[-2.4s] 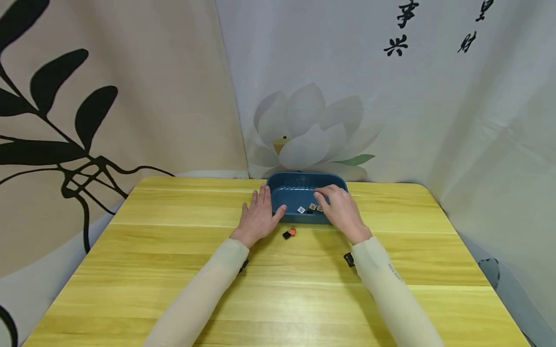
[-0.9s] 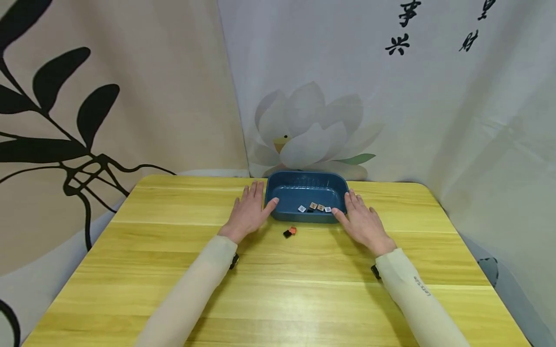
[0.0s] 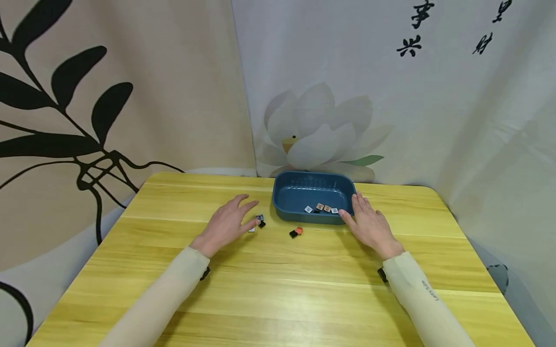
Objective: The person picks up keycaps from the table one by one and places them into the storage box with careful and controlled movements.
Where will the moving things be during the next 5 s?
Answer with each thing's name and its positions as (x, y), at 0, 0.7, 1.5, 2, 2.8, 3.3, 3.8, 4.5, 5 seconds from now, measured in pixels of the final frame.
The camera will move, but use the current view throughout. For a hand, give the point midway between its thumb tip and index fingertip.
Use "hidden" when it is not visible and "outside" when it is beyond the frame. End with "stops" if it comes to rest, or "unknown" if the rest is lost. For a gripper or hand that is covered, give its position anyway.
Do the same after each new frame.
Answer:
left hand: (253, 211) (250, 231) (245, 233) (256, 219) (291, 199) (295, 196) (298, 201) (273, 188) (260, 197)

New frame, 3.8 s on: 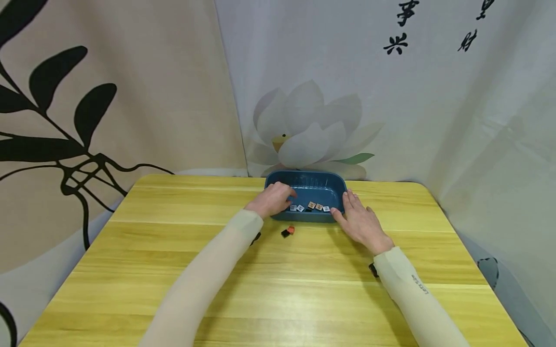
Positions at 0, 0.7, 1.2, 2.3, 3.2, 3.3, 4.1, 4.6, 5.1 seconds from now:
left hand: (289, 200) (264, 188) (251, 197) (246, 220) (249, 213) (250, 210) (276, 196) (284, 195) (284, 195)

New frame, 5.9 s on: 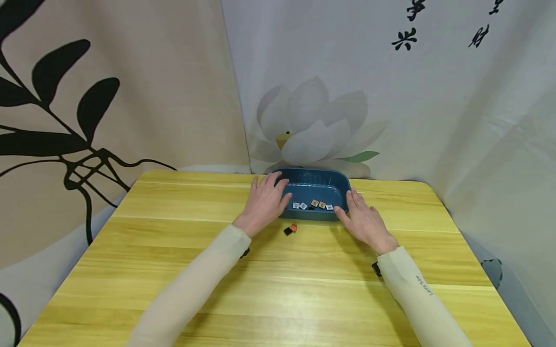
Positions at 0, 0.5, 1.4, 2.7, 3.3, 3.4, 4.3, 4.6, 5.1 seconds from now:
black keycap: hidden hidden (249, 226) (248, 222) (267, 207) (270, 204) (293, 191) stops
left hand: (283, 188) (266, 197) (252, 223) (245, 223) (265, 209) (269, 206) (291, 192) stops

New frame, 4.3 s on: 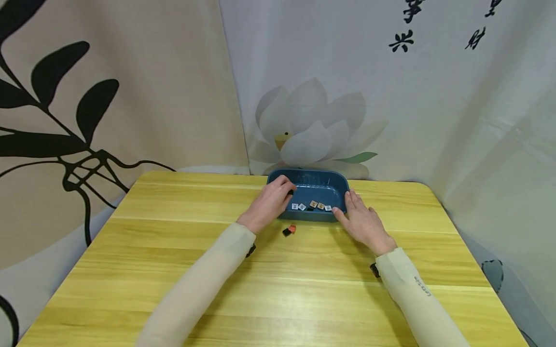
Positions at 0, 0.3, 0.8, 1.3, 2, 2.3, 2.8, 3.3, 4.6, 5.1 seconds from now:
left hand: (289, 193) (290, 191) (291, 193) (290, 194) (290, 207) (293, 222) (297, 238) (291, 233) (289, 239) (295, 241)

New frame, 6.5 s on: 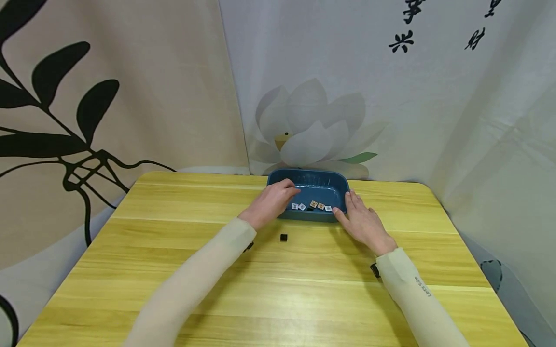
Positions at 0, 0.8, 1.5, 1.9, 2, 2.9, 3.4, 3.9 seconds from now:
left hand: (291, 195) (292, 196) (287, 196) (286, 208) (286, 214) (286, 250) (280, 248) (275, 248)

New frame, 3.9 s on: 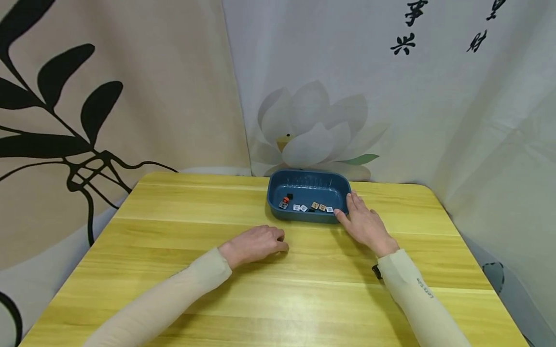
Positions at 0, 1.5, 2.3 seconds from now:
left hand: (277, 249) (290, 215) unknown

